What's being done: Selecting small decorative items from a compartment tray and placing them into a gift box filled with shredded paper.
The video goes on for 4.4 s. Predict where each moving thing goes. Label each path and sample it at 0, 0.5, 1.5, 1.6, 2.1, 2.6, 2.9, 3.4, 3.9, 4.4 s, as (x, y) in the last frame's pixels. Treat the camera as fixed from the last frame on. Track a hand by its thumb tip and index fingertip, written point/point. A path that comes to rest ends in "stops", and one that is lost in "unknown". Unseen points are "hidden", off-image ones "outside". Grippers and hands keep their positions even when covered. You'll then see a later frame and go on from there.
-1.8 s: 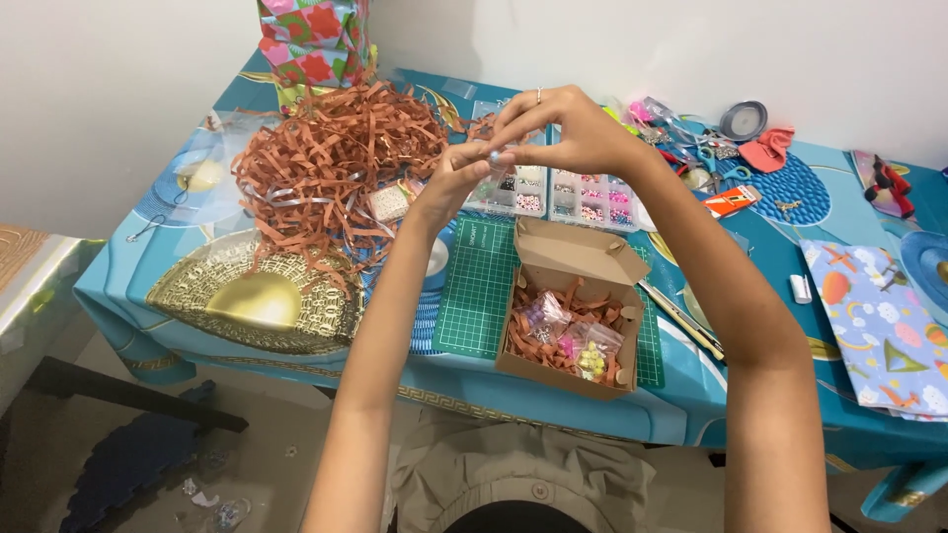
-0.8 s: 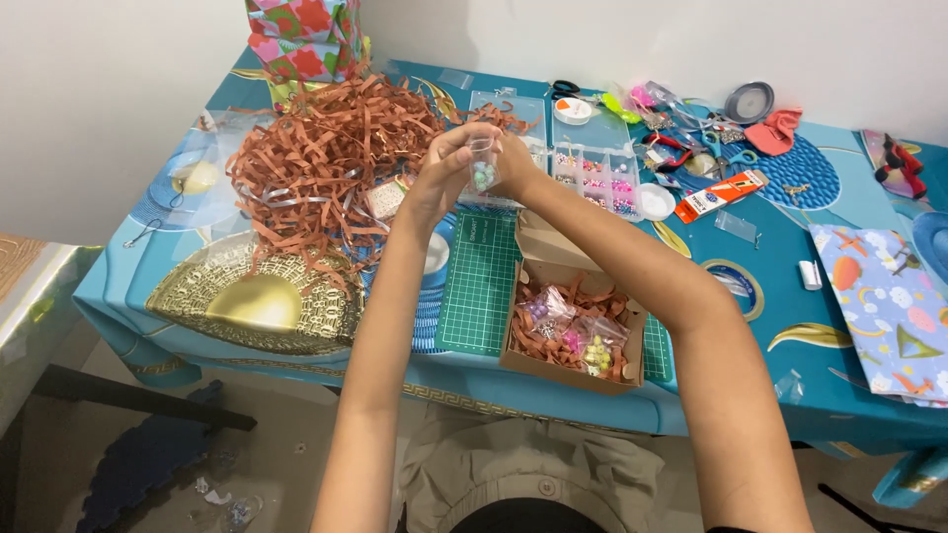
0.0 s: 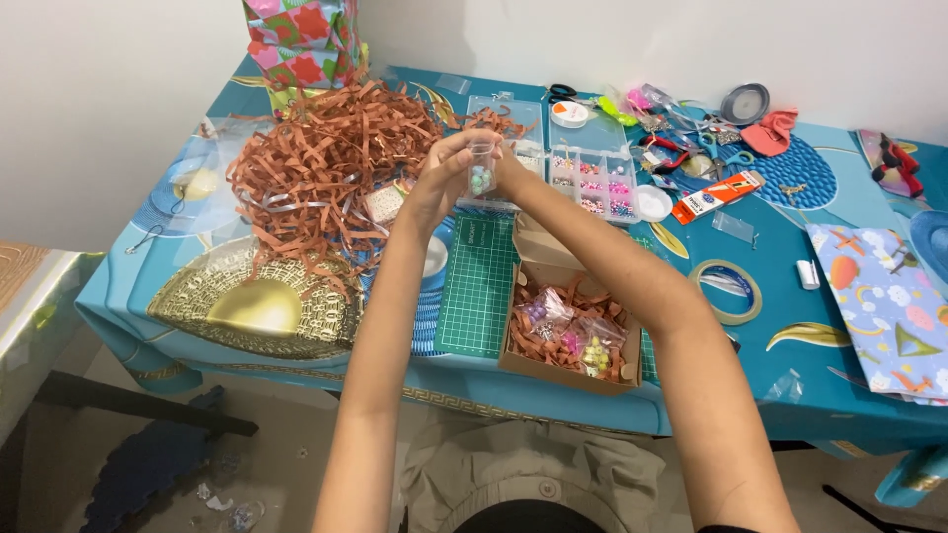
small zip bag of pastel blue-green beads: (480, 172) (482, 173) (527, 215) (530, 214) (556, 211) (551, 218) (582, 240) (540, 304) stops
small zip bag of yellow beads: (597, 349) (597, 349) (597, 349) (597, 349) (597, 349) (597, 349) (597, 349) (597, 349) (597, 349) (584, 317)
small zip bag of bright pink beads: (572, 341) (572, 341) (572, 341) (572, 341) (572, 341) (572, 341) (572, 341) (572, 341) (572, 341) (563, 312)
left hand: (475, 146)/(497, 133) (477, 150)/(500, 135) (543, 209)/(551, 185) (543, 208)/(554, 184) (555, 198)/(560, 191) (558, 196)/(555, 197) (519, 158)/(544, 186) (470, 129)/(500, 157) stops
right hand: (463, 170)/(466, 161) (467, 169)/(467, 165) (540, 194)/(536, 187) (543, 194)/(541, 187) (566, 198)/(567, 196) (568, 200)/(570, 203) (595, 226)/(594, 239) (597, 184)/(586, 187) (566, 290)/(559, 280) (579, 294)/(575, 292)

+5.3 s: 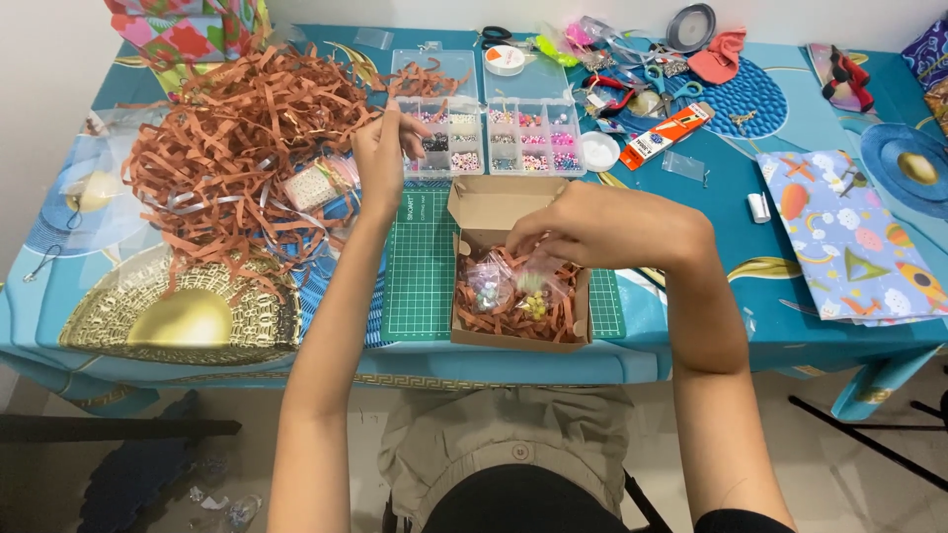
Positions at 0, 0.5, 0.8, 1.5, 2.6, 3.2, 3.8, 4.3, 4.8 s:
bundle of small zip bags with pink edges: (321, 182) (321, 182) (331, 176) (357, 162) (361, 149) (362, 152) (372, 154) (376, 188) (376, 188)
small clear zip bag: hidden hidden hidden hidden hidden hidden (374, 147) (453, 98) (495, 150)
left hand: (396, 107)/(432, 133) (340, 95)/(383, 110) (369, 157)/(350, 147) (375, 184)/(360, 114) (382, 167)/(343, 82) (379, 168)/(347, 87) (381, 176)/(346, 93) (410, 121)/(423, 113) (489, 150)/(489, 140)
right hand: (545, 247)/(509, 253) (525, 329)/(517, 332) (547, 296)/(534, 300) (427, 170)/(426, 170) (378, 146)/(383, 149) (369, 157)/(369, 156) (385, 145)/(386, 142) (475, 109)/(464, 99) (506, 151)/(499, 134)

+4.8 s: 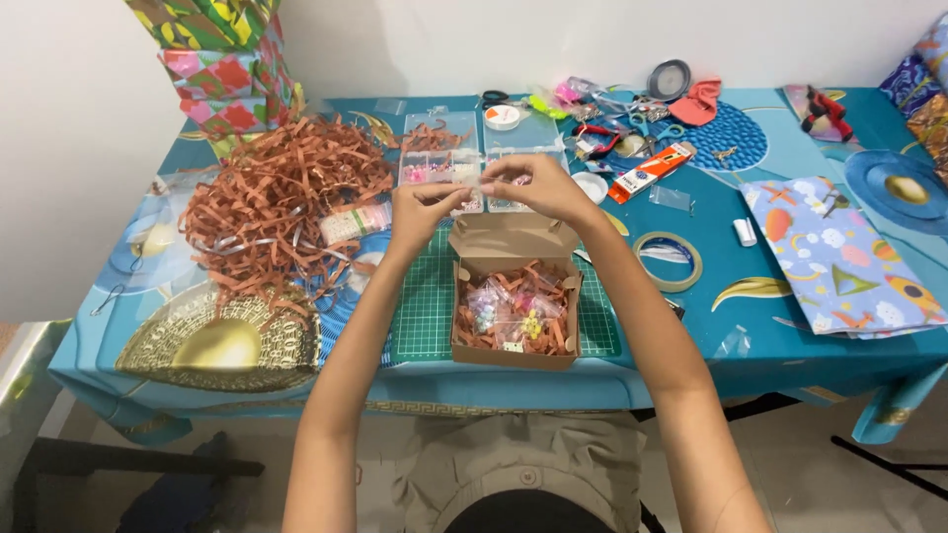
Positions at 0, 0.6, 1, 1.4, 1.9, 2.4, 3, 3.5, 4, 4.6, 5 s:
small clear zip bag: (474, 192) (471, 208) (475, 214) (476, 212) (477, 208) (472, 201) (471, 198) (471, 197) (466, 194) (471, 203) (470, 206)
left hand: (470, 192)/(470, 184) (475, 190)/(485, 210) (478, 208)/(485, 207) (477, 212)/(484, 207) (479, 210)/(484, 200) (471, 202)/(475, 198) (474, 196)/(476, 186) (474, 197)/(477, 187) (462, 191)/(462, 183) (469, 199)/(471, 196) (467, 201)/(463, 209)

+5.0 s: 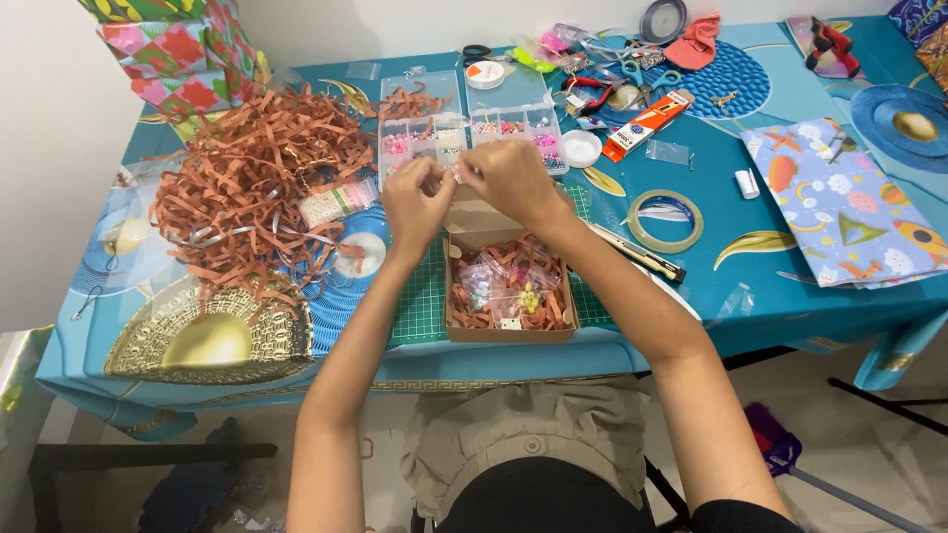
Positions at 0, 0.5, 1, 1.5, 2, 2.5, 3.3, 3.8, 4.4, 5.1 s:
left hand: (451, 172)/(448, 181) (462, 173)/(454, 144) (461, 175)/(457, 154) (470, 186)/(464, 166) (474, 187)/(468, 170) (488, 197)/(486, 173) (477, 189)/(476, 171) (477, 183)/(471, 154) (479, 183)/(473, 156) (481, 191)/(477, 159)
right hand: (459, 162)/(457, 162) (463, 162)/(462, 165) (464, 156)/(465, 159) (460, 160)/(473, 180) (486, 160)/(479, 158) (473, 185)/(479, 183) (474, 183)/(475, 182) (544, 118)/(551, 111) (550, 128)/(548, 125) (518, 126)/(516, 119)

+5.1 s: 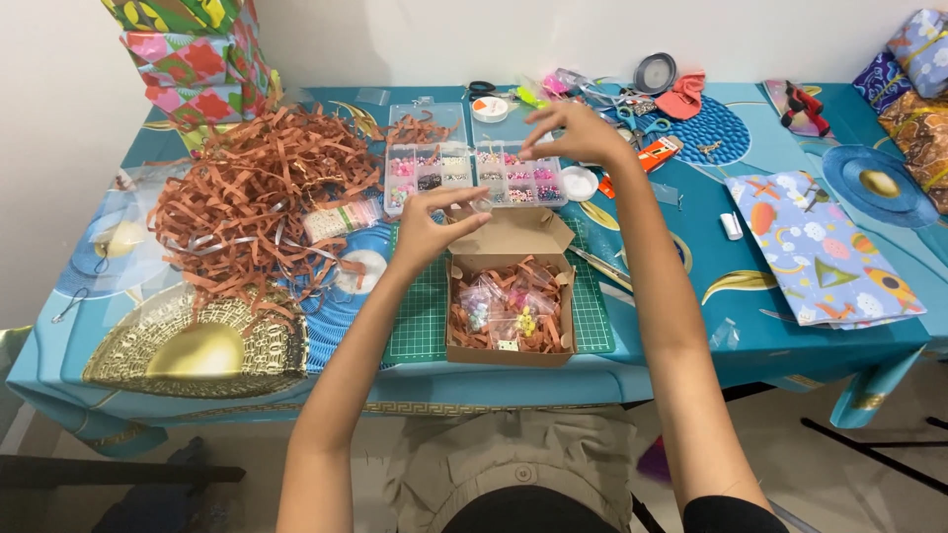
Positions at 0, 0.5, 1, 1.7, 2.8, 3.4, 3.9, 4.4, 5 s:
right hand: (525, 158)/(522, 152) (480, 204)/(468, 197) (525, 159)/(528, 160) (541, 166)/(539, 166) (524, 160)/(520, 157) (545, 174)/(537, 172) (547, 156)/(542, 152) (540, 153)/(536, 138) (474, 201)/(463, 179)

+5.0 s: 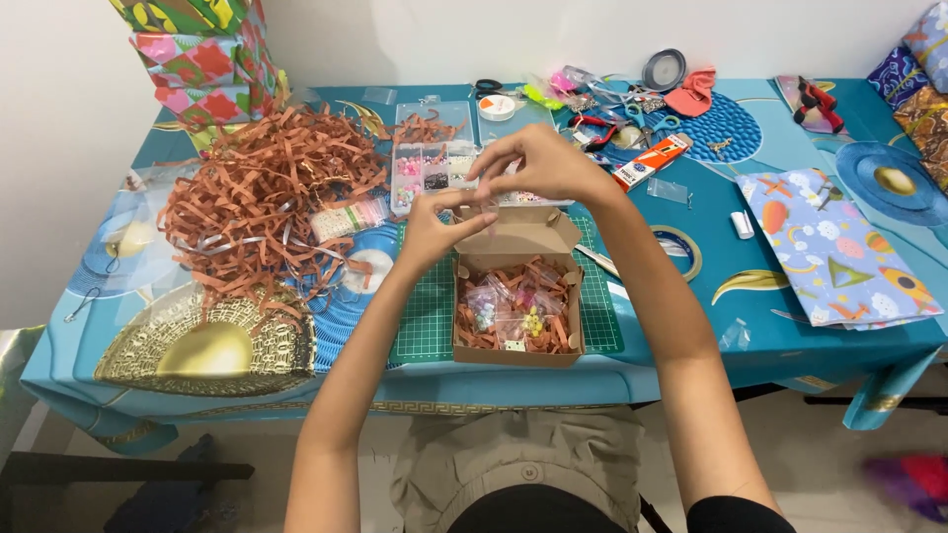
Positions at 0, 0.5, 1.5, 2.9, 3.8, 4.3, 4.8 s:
right hand: (481, 199)/(469, 177) (568, 146)/(574, 142) (560, 163)/(561, 162) (489, 195)/(480, 188) (546, 175)/(543, 171) (548, 163)/(543, 159) (554, 160)/(550, 159)

